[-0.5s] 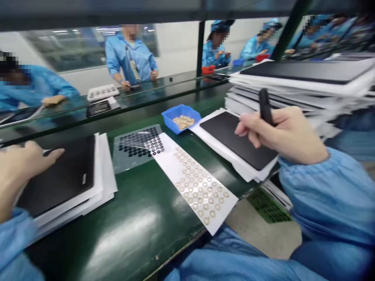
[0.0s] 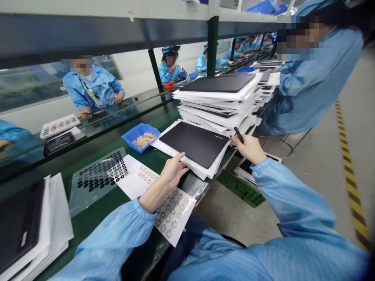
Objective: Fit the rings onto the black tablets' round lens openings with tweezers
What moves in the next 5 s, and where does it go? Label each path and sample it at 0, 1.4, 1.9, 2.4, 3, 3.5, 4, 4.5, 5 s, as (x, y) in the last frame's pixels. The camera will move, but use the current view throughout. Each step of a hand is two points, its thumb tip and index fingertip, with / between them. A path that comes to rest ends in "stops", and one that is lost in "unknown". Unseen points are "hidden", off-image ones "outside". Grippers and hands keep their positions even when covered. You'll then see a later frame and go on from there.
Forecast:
black tweezers: (239, 136) (247, 170) outside (173, 171) (151, 156) (140, 159) (152, 193) stops
stack of black tablets with white liners: (195, 144) (177, 204) outside outside outside stops
gold ring sticker: hidden hidden hidden hidden hidden (136, 177) (140, 229) (136, 229) (137, 228)
right hand: (232, 138)/(232, 144) (223, 177)/(215, 179) outside (157, 165)/(164, 190) (141, 160)/(148, 162) (130, 165)/(142, 166) (141, 197)/(150, 201) (135, 198)/(150, 200) (136, 202)/(150, 202)

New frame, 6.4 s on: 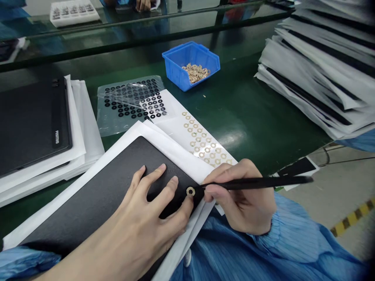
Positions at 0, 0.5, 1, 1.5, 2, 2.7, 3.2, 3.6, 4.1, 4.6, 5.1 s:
black tweezers: (255, 183) (253, 147) (228, 24) (237, 173) (236, 178) (238, 183) (232, 174) (225, 174) (234, 176) (233, 178) (221, 175)
left hand: (182, 219)/(193, 197) (188, 220)/(188, 195) (189, 223)/(188, 195) (189, 221)/(187, 196) (189, 218)/(186, 197) (189, 217)/(186, 199) (189, 218)/(184, 199) (190, 217)/(185, 199) (190, 217)/(186, 199) (188, 215)/(185, 198) (188, 213)/(185, 197)
right hand: (204, 187)/(214, 185) (209, 168)/(217, 171) (223, 27)/(210, 37) (218, 174)/(219, 178) (212, 176)/(216, 181) (212, 177)/(217, 185) (205, 173)/(212, 181) (200, 173)/(207, 182) (210, 173)/(213, 179) (208, 175)/(212, 182) (197, 176)/(202, 188)

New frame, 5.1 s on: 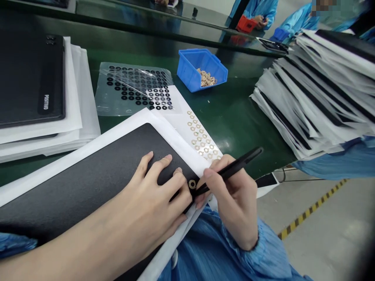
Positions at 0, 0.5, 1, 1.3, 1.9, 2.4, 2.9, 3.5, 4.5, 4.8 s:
black tweezers: (230, 170) (249, 175) (259, 193) (265, 205) (251, 182) (248, 176) (253, 183) (249, 179) (233, 175) (237, 165)
right hand: (206, 169)/(210, 180) (219, 172)/(222, 179) (209, 185)/(217, 189) (210, 189)/(216, 193) (214, 175)/(217, 183) (217, 172)/(218, 180) (209, 177)/(214, 184) (210, 176)/(213, 183) (223, 173)/(218, 172) (217, 180)/(212, 174)

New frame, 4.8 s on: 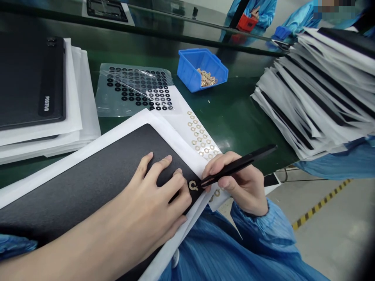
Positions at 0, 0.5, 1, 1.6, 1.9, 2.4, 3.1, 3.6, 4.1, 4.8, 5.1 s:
black tweezers: (237, 165) (230, 159) (224, 154) (216, 149) (218, 150) (216, 150) (216, 150) (226, 142) (233, 157) (219, 38) (221, 37)
right hand: (217, 180)/(212, 175) (209, 180)/(208, 176) (210, 173)/(206, 171) (200, 174)/(201, 172) (204, 169)/(202, 168) (205, 170)/(201, 169) (207, 165)/(203, 167) (219, 151)/(214, 155) (209, 175)/(208, 173) (215, 33)/(218, 36) (212, 46)/(211, 48)

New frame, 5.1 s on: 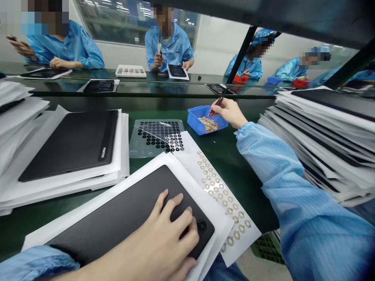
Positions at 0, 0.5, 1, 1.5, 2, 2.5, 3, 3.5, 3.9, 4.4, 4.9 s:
black tweezers: (218, 102) (216, 99) (174, 132) (181, 131) (170, 146) (175, 135) (172, 137) (177, 131) (197, 143) (212, 200) (206, 210)
black lens ring: hidden hidden hidden hidden hidden hidden hidden hidden (189, 163) (201, 225) (201, 224)
clear sheet of black rings: (157, 137) (157, 137) (157, 137) (157, 137) (159, 131) (157, 129) (158, 129) stops
left hand: (200, 258)/(198, 228) (198, 261)/(198, 228) (169, 179)/(169, 180) (174, 152)/(165, 157) (169, 149)/(170, 152) (168, 137)/(172, 140) unknown
right hand: (212, 107)/(212, 108) (207, 111)/(214, 109) (173, 143)/(180, 142) (178, 140)/(178, 139) (175, 147)/(172, 148) (171, 138)/(172, 142) (171, 141)/(171, 145) (175, 138)/(175, 143) (191, 161)/(193, 166) (209, 222)/(209, 226) (207, 219)/(225, 231)

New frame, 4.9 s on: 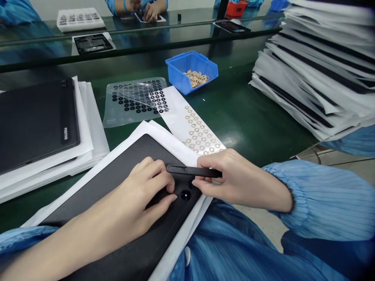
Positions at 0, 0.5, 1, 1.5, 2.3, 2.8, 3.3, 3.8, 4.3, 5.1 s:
black tweezers: (195, 171) (256, 183) (247, 177) (244, 175) (245, 176) (232, 162) (228, 159) (166, 77) (117, 95) (160, 118)
left hand: (171, 191)/(171, 196) (160, 204)/(194, 186) (159, 213)/(190, 188) (161, 211)/(186, 197) (162, 211)/(187, 196) (163, 217)/(192, 189) (160, 203)/(184, 194) (167, 200)/(173, 202) (170, 200)/(171, 200) (139, 137)/(131, 139)
right hand: (197, 179)/(215, 185) (206, 174)/(206, 177) (200, 177)/(205, 184) (198, 179)/(205, 186) (199, 179)/(205, 187) (198, 179)/(198, 175) (197, 176)/(199, 179) (141, 105)/(156, 109) (103, 111)/(116, 111) (151, 131)/(169, 131)

